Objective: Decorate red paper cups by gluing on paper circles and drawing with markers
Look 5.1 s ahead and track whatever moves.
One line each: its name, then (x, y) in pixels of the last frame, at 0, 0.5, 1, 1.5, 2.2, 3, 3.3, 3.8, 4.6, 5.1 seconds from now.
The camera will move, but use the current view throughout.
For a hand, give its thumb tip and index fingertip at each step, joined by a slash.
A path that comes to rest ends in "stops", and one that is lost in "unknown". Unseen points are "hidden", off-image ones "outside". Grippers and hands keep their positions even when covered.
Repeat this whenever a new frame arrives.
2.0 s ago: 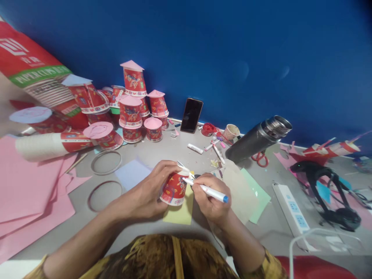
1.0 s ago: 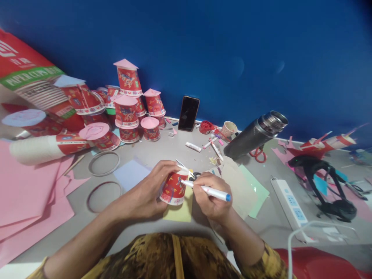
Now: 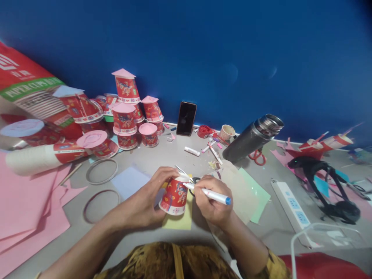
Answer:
white marker with blue end: (208, 193) (215, 192) (212, 192) (212, 194) (211, 196) (209, 198) (201, 204) (203, 201) stops
right hand: (198, 185)/(193, 192) (204, 185)/(200, 191) (201, 185)/(197, 191) (199, 187)/(196, 193) (199, 189)/(196, 195) (196, 192)/(192, 198) (189, 196)/(185, 202) (192, 193)/(189, 200) (190, 195)/(187, 201) (190, 193)/(186, 198)

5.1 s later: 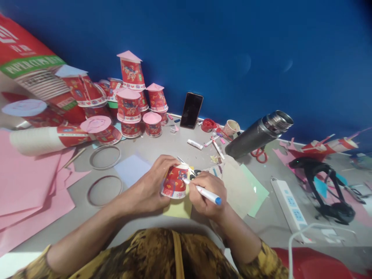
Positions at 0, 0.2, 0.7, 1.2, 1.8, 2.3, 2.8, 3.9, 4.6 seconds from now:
red patterned paper cup: (175, 181) (175, 182) (176, 182) (176, 185) (176, 185) (177, 180) (179, 191) (173, 165) (174, 167)
white marker with blue end: (203, 191) (207, 190) (212, 187) (203, 188) (202, 188) (216, 181) (200, 167) (213, 172) (197, 178)
left hand: (172, 190)/(184, 169) (170, 190)/(183, 167) (171, 190)/(183, 167) (170, 192)/(186, 171) (170, 193)/(186, 172) (171, 191)/(182, 164) (169, 201)/(191, 170) (159, 166)/(157, 165) (164, 169)/(176, 158)
right hand: (193, 183)/(190, 188) (195, 182)/(192, 188) (199, 179)/(196, 185) (193, 181)/(189, 185) (193, 182)/(189, 187) (205, 175)/(198, 174) (191, 175)/(191, 162) (205, 168)/(199, 160) (190, 171)/(186, 171)

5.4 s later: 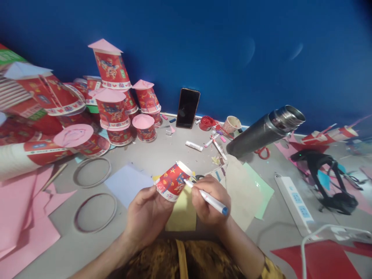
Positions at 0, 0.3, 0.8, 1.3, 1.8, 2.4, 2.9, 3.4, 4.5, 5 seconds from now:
red patterned paper cup: (173, 181) (173, 181) (173, 181) (173, 181) (173, 182) (174, 183) (174, 183) (174, 182) (186, 186) (174, 178)
white marker with blue end: (206, 196) (205, 196) (209, 193) (208, 194) (206, 197) (206, 198) (205, 196) (220, 192) (213, 171) (214, 191)
left hand: (161, 184)/(174, 173) (159, 183)/(173, 172) (159, 182)/(173, 172) (163, 184)/(176, 171) (162, 184)/(175, 170) (162, 185)/(174, 169) (163, 185)/(173, 166) (158, 183)/(170, 166) (171, 187)/(178, 172) (168, 184)/(172, 174)
right hand: (196, 187)/(191, 190) (196, 187)/(190, 191) (198, 184)/(193, 186) (196, 187)/(191, 189) (196, 187)/(191, 190) (197, 187)/(191, 191) (197, 186)/(192, 192) (206, 184)/(202, 183) (205, 175)/(204, 160) (200, 187)/(195, 183)

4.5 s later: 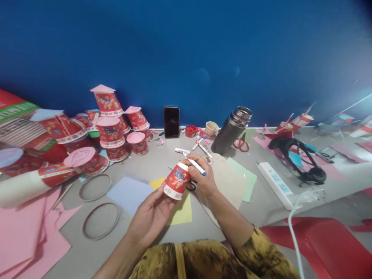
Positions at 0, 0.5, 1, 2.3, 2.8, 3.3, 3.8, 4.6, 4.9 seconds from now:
red patterned paper cup: (177, 181) (166, 177) (166, 176) (168, 178) (168, 177) (175, 182) (179, 177) (178, 179) (173, 177)
white marker with blue end: (195, 164) (195, 177) (193, 177) (194, 177) (204, 167) (192, 167) (193, 162) (194, 170) (189, 169)
left hand: (165, 185)/(170, 173) (161, 182)/(164, 175) (165, 184)/(169, 182) (167, 186)/(172, 186) (163, 183)/(166, 175) (166, 189)/(169, 186) (173, 195)/(161, 175) (180, 188)/(171, 160) (174, 185)/(165, 160)
right hand: (188, 167)/(188, 158) (184, 177)/(180, 173) (183, 174)/(179, 173) (183, 174)/(180, 175) (196, 165)/(193, 162) (184, 169)/(185, 161) (188, 166)/(186, 159) (178, 179)/(185, 162) (175, 182)/(181, 163)

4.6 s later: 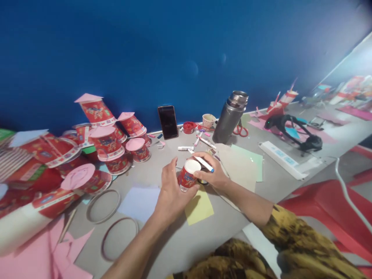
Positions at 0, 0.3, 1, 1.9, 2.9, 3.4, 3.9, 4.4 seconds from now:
red patterned paper cup: (188, 175) (184, 174) (197, 169) (161, 159) (163, 163) (164, 164) (166, 164) (167, 164)
white marker with blue end: (202, 162) (198, 162) (200, 150) (205, 146) (223, 116) (319, 30) outside (265, 92)
left hand: (193, 184)/(176, 158) (187, 182)/(170, 160) (196, 188)/(190, 147) (150, 157)/(162, 157) (165, 166)/(151, 159) unknown
right hand: (189, 175)/(191, 157) (187, 178)/(188, 159) (200, 151)/(190, 151) (204, 140)/(202, 145) (224, 112)/(218, 116) (332, 10)/(310, 15) outside (253, 95)/(257, 92)

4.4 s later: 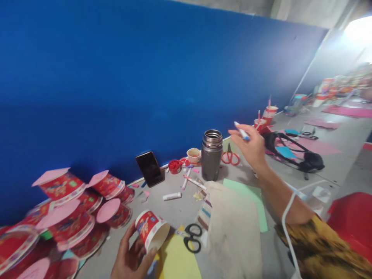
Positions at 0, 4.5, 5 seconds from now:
white marker with blue end: (242, 132) (201, 219) (201, 219)
dark grey steel thermos: (212, 155) (239, 141) (221, 156)
right hand: (230, 138)/(235, 131) (227, 159)/(236, 142) (215, 168)/(222, 153)

